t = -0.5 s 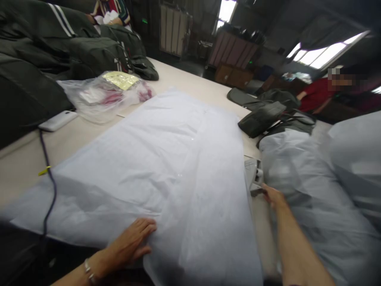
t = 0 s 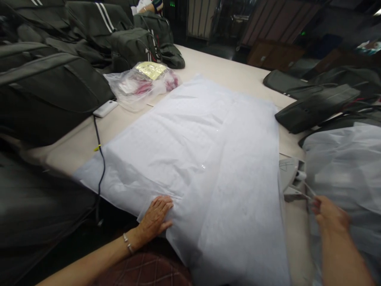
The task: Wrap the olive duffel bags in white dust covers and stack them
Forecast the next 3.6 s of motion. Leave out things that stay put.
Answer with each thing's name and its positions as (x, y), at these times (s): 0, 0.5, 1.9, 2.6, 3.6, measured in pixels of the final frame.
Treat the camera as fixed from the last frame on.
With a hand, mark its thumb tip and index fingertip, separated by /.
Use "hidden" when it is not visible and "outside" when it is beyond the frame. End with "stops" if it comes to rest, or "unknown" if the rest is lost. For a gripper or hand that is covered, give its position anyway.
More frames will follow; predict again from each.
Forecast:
small strip of clear tape: hidden hidden (180, 222) (171, 214) (169, 214)
left hand: (169, 219)/(173, 208) (169, 233)/(175, 205) (157, 242)/(168, 237) (158, 238)/(166, 237) (159, 226)/(163, 225)

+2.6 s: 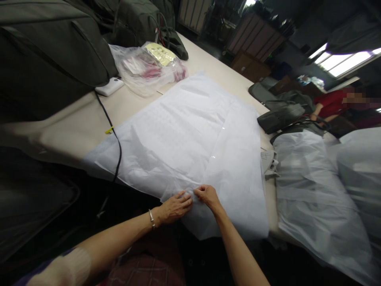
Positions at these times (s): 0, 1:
left hand: (187, 210)/(193, 208) (186, 201)/(189, 200)

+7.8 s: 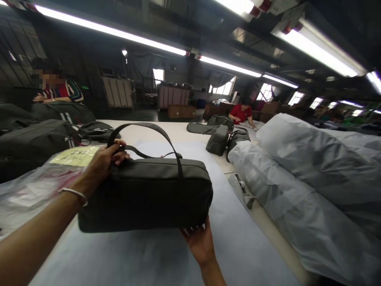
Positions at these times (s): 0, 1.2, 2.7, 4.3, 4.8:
olive duffel bag with white stripes and hang tag: (146, 195) (165, 191) (137, 233) (137, 233) (132, 227)
left hand: (124, 142)/(124, 146) (143, 162)/(145, 164) (68, 232)/(69, 226) outside (117, 201)/(108, 181)
right hand: (208, 214)/(195, 212) (213, 215)/(205, 215) unknown

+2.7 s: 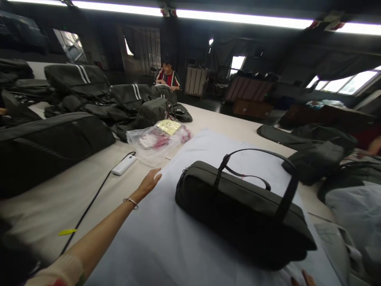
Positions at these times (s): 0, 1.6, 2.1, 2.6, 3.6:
olive duffel bag with white stripes and hang tag: (241, 214) (241, 214) (235, 210) (241, 199) (239, 213)
left hand: (164, 173)/(163, 169) (141, 201)/(141, 195) (204, 173)/(202, 154) (230, 165)/(226, 156) (261, 162)/(261, 160)

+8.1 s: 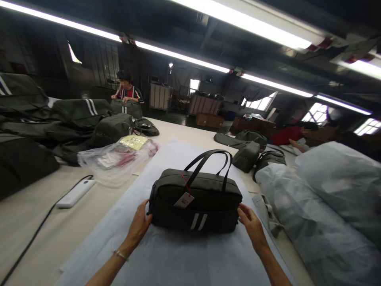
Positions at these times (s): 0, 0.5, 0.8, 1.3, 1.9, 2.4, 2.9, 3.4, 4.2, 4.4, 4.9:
olive duffel bag with white stripes and hang tag: (195, 202) (200, 203) (198, 204) (195, 201) (199, 199) (199, 198) (199, 193) (195, 199) (194, 194) (196, 193) (197, 192)
left hand: (152, 213)/(150, 200) (175, 214)/(178, 208) (170, 218)/(175, 210) (176, 196)/(177, 185) (186, 189)/(186, 178) (210, 164)/(209, 164) (203, 200)/(201, 195) (211, 225)/(204, 220) (207, 214)/(215, 209) (203, 205)/(208, 203) (196, 191)/(200, 192)
right hand: (240, 209)/(239, 205) (188, 200)/(190, 200) (202, 191)/(203, 192) (202, 208)/(201, 204) (240, 167)/(227, 162) (206, 158)/(206, 161) (236, 193)/(234, 196) (208, 172)/(206, 172) (220, 186)/(227, 191) (221, 183)/(226, 189) (226, 184)/(226, 186)

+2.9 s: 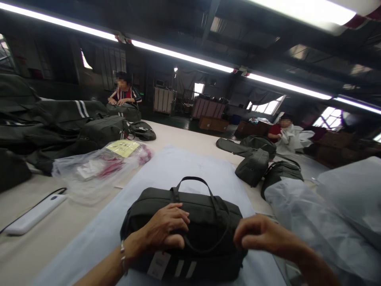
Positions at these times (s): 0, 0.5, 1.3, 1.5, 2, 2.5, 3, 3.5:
left hand: (187, 251)/(186, 236) outside/(190, 277) (192, 273)/(207, 263) (186, 259)/(196, 253) (178, 233)/(184, 233) (187, 259)/(193, 252) (201, 173)/(204, 166) (170, 272)/(191, 262)
right hand: (240, 241)/(236, 244) (204, 192)/(201, 191) (217, 218)/(227, 226) (219, 214)/(225, 223) (225, 219)/(225, 219) (227, 232)/(226, 230) (213, 210)/(215, 195) (225, 201)/(225, 191)

